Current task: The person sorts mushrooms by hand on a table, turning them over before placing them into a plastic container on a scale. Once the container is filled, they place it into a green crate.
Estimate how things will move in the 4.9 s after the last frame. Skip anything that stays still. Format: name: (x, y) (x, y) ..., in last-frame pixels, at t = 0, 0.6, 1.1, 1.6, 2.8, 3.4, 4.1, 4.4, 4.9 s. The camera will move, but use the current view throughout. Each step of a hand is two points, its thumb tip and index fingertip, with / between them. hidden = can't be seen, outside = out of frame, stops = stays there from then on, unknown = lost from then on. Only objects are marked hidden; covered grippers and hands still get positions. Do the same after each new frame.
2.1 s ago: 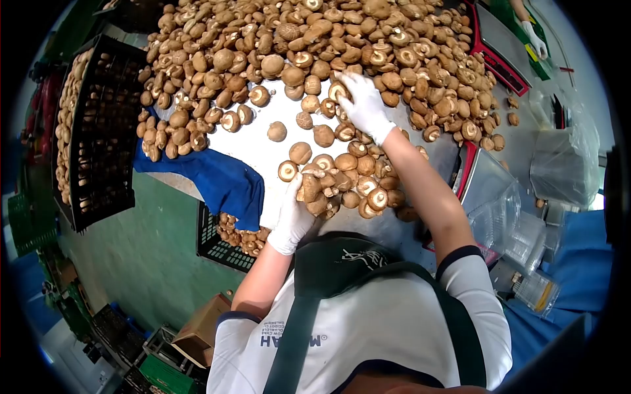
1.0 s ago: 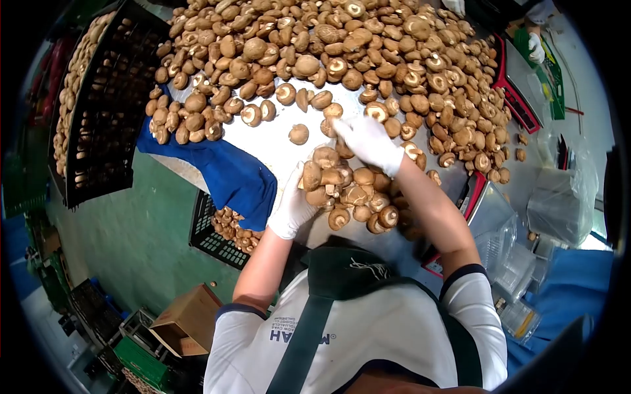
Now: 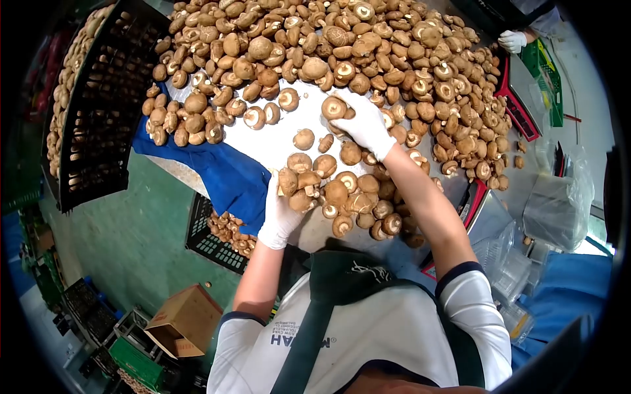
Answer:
handful of brown mushrooms: (300, 188) (372, 208) (505, 269) (487, 261) stops
round brown mushroom: (334, 107) (420, 200) (516, 283) hidden hidden hidden hidden hidden hidden
speckled brown mushroom: hidden hidden hidden hidden hidden hidden (368, 212) (385, 246) (451, 265)
left hand: (274, 170)/(303, 165) (359, 197)/(387, 196) (519, 286)/(528, 265) (447, 263)/(466, 249) (326, 178)/(318, 160) (351, 227)/(353, 207) (354, 213)/(361, 198) (371, 231)/(381, 225) (351, 230)/(358, 228)
right hand: (333, 119)/(335, 94) (424, 210)/(418, 199) (517, 294)/(520, 277) (506, 285)/(515, 280) (406, 224)/(425, 206) (391, 250)/(404, 229) (410, 243)/(422, 224) (383, 263)/(395, 238) (462, 263)/(452, 257)

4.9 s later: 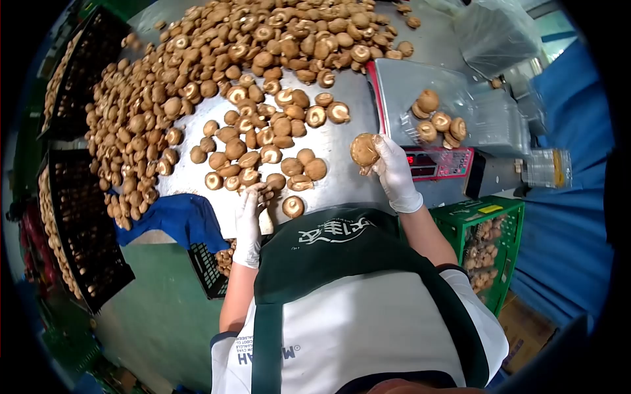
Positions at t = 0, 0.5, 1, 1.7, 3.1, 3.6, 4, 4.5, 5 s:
speckled brown mushroom: (366, 150) (339, 169) (332, 196) (332, 196) (332, 196) (332, 196) (332, 196) hidden hidden
large brown mushroom: hidden hidden hidden hidden hidden (211, 160) (216, 157) (252, 169) (272, 176)
left hand: (252, 190)/(263, 185) (281, 221)/(268, 203) (279, 191)/(266, 170) (273, 199)/(250, 183) (292, 194)/(289, 170) (210, 185)/(218, 179) (215, 166)/(212, 146) (240, 177)/(253, 165) (257, 180)/(276, 172)
right hand: (377, 138)/(362, 142) (337, 178)/(338, 158) (302, 177)/(301, 159) (313, 148)/(312, 135) (303, 182)/(297, 150) (261, 172)/(253, 160) (282, 160)/(277, 155) (275, 170)/(266, 145) (280, 182)/(271, 157)

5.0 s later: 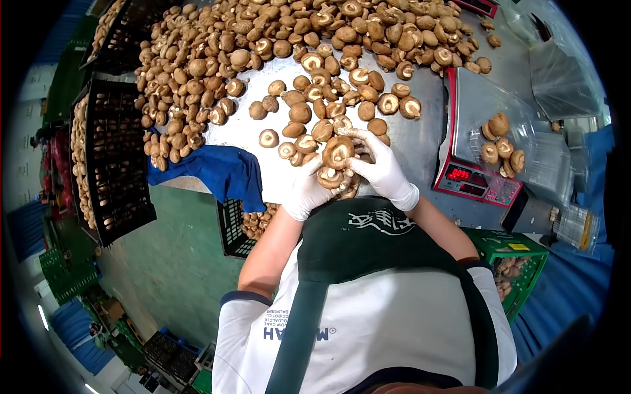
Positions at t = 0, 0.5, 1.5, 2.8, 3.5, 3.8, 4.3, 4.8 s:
large brown mushroom: (338, 153) (356, 159) (466, 163) hidden hidden hidden hidden hidden
handful of small mushrooms: hidden hidden hidden (322, 169) (341, 179) (302, 199) (261, 226) hidden
left hand: (320, 152)/(340, 149) (352, 174)/(342, 148) (399, 197)/(404, 151) (278, 177)/(260, 168) (342, 202)/(309, 160) (314, 216)/(286, 188) (274, 226)/(250, 213) (279, 100)/(257, 85)
right hand: (347, 161)/(343, 134) (359, 162)/(354, 140) (460, 170)/(466, 150) (416, 97)/(432, 84) (359, 193)/(364, 145) (311, 226)/(298, 176) (318, 188)/(309, 168) (375, 77)/(380, 68)

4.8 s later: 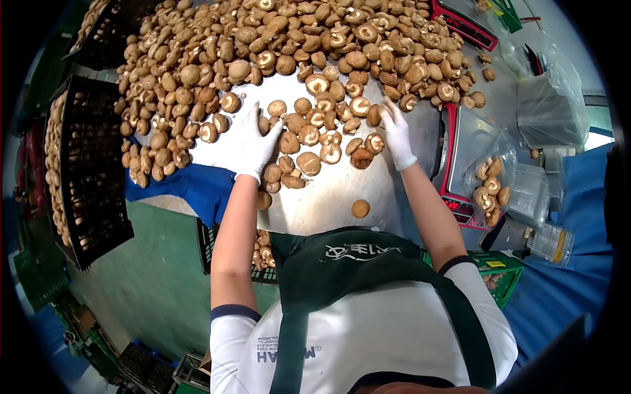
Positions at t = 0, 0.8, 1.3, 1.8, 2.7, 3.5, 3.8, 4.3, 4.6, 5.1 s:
pair of brown mushrooms: hidden hidden hidden (325, 99) (426, 164) hidden hidden hidden hidden hidden
handful of small mushrooms: (301, 143) (323, 171) (324, 178) (324, 178) (324, 178) (324, 178) (316, 197) (258, 271) (235, 265) hidden
handful of brown mushrooms: hidden hidden hidden hidden hidden (336, 125) (336, 125) (336, 125) (336, 125) (322, 124)
left hand: (281, 123)/(257, 104) (314, 136)/(313, 122) (285, 212)/(266, 195) (304, 194)/(289, 172) (304, 199)/(289, 179) (282, 175)/(241, 164) (301, 184)/(289, 170) (251, 275)/(230, 270) (256, 227)/(232, 216) (287, 99)/(276, 80)
right hand: (381, 109)/(385, 99) (348, 133)/(350, 119) (362, 135)/(353, 128) (329, 79)/(320, 66) (446, 149)/(427, 151) (369, 215)/(391, 170) (335, 223)/(340, 172) (281, 286)/(255, 262) (334, 192)/(329, 170) (341, 103)/(345, 79)

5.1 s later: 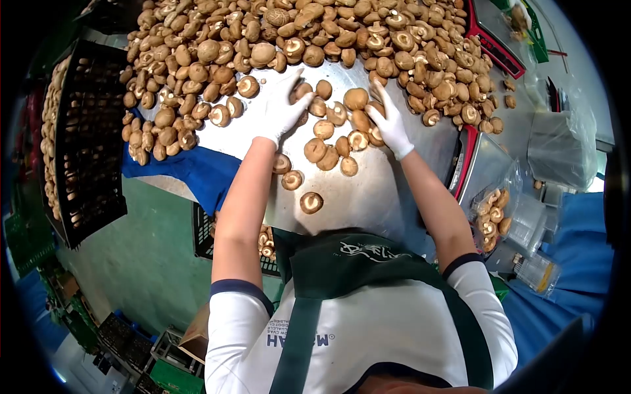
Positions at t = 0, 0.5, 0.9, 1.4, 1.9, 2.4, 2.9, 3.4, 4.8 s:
handful of brown mushrooms: (340, 123) (336, 172) (284, 249) (258, 263) hidden hidden hidden hidden hidden
small brown mushroom: hidden (250, 203) (250, 203) (263, 199) hidden hidden hidden hidden hidden
small cracked-cap mushroom: (297, 116) (297, 116) (297, 116) (294, 165) hidden hidden hidden hidden hidden
left hand: (312, 95)/(303, 72) (322, 174)/(316, 152) (265, 258)/(253, 249) (305, 237)/(282, 229) (233, 256)/(222, 250) (148, 132)/(120, 140) (188, 69)/(175, 69) (267, 71)/(246, 55) (208, 26)/(194, 30)
right hand: (367, 108)/(375, 83) (341, 163)/(338, 139) (291, 261)/(274, 243) (278, 190)/(265, 174) (271, 272)/(259, 267) (273, 94)/(259, 68) (330, 35)/(333, 25) (373, 80)/(371, 67) (391, 64)/(382, 57)

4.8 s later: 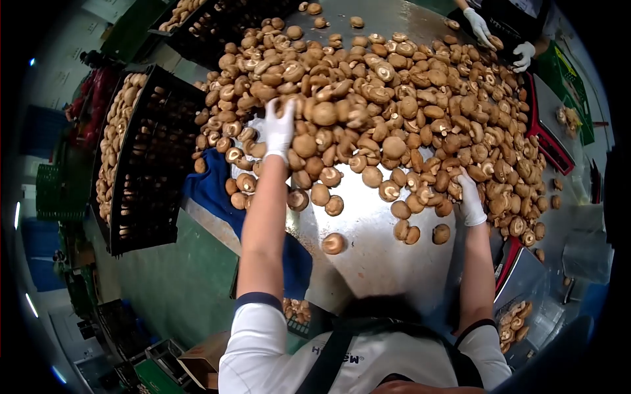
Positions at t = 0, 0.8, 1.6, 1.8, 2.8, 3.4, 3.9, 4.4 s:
few brown mushrooms: hidden (235, 210) (241, 202) (241, 198) (281, 327) hidden hidden hidden
small brown mushroom: hidden (473, 247) (405, 274) (410, 274) (313, 311) hidden hidden hidden
left hand: (294, 102)/(278, 98) (414, 194)/(399, 149) (251, 206)/(244, 195) (255, 206)/(248, 196) (272, 319)/(282, 314) (313, 200)/(300, 189) (267, 194)/(259, 181) (276, 189)/(263, 182)
right hand: (458, 174)/(450, 163) (484, 235)/(497, 219) (408, 261)/(402, 246) (412, 261)/(407, 247) (314, 323)/(305, 304) (457, 241)/(454, 226) (341, 199)/(331, 182) (349, 221)/(342, 214)

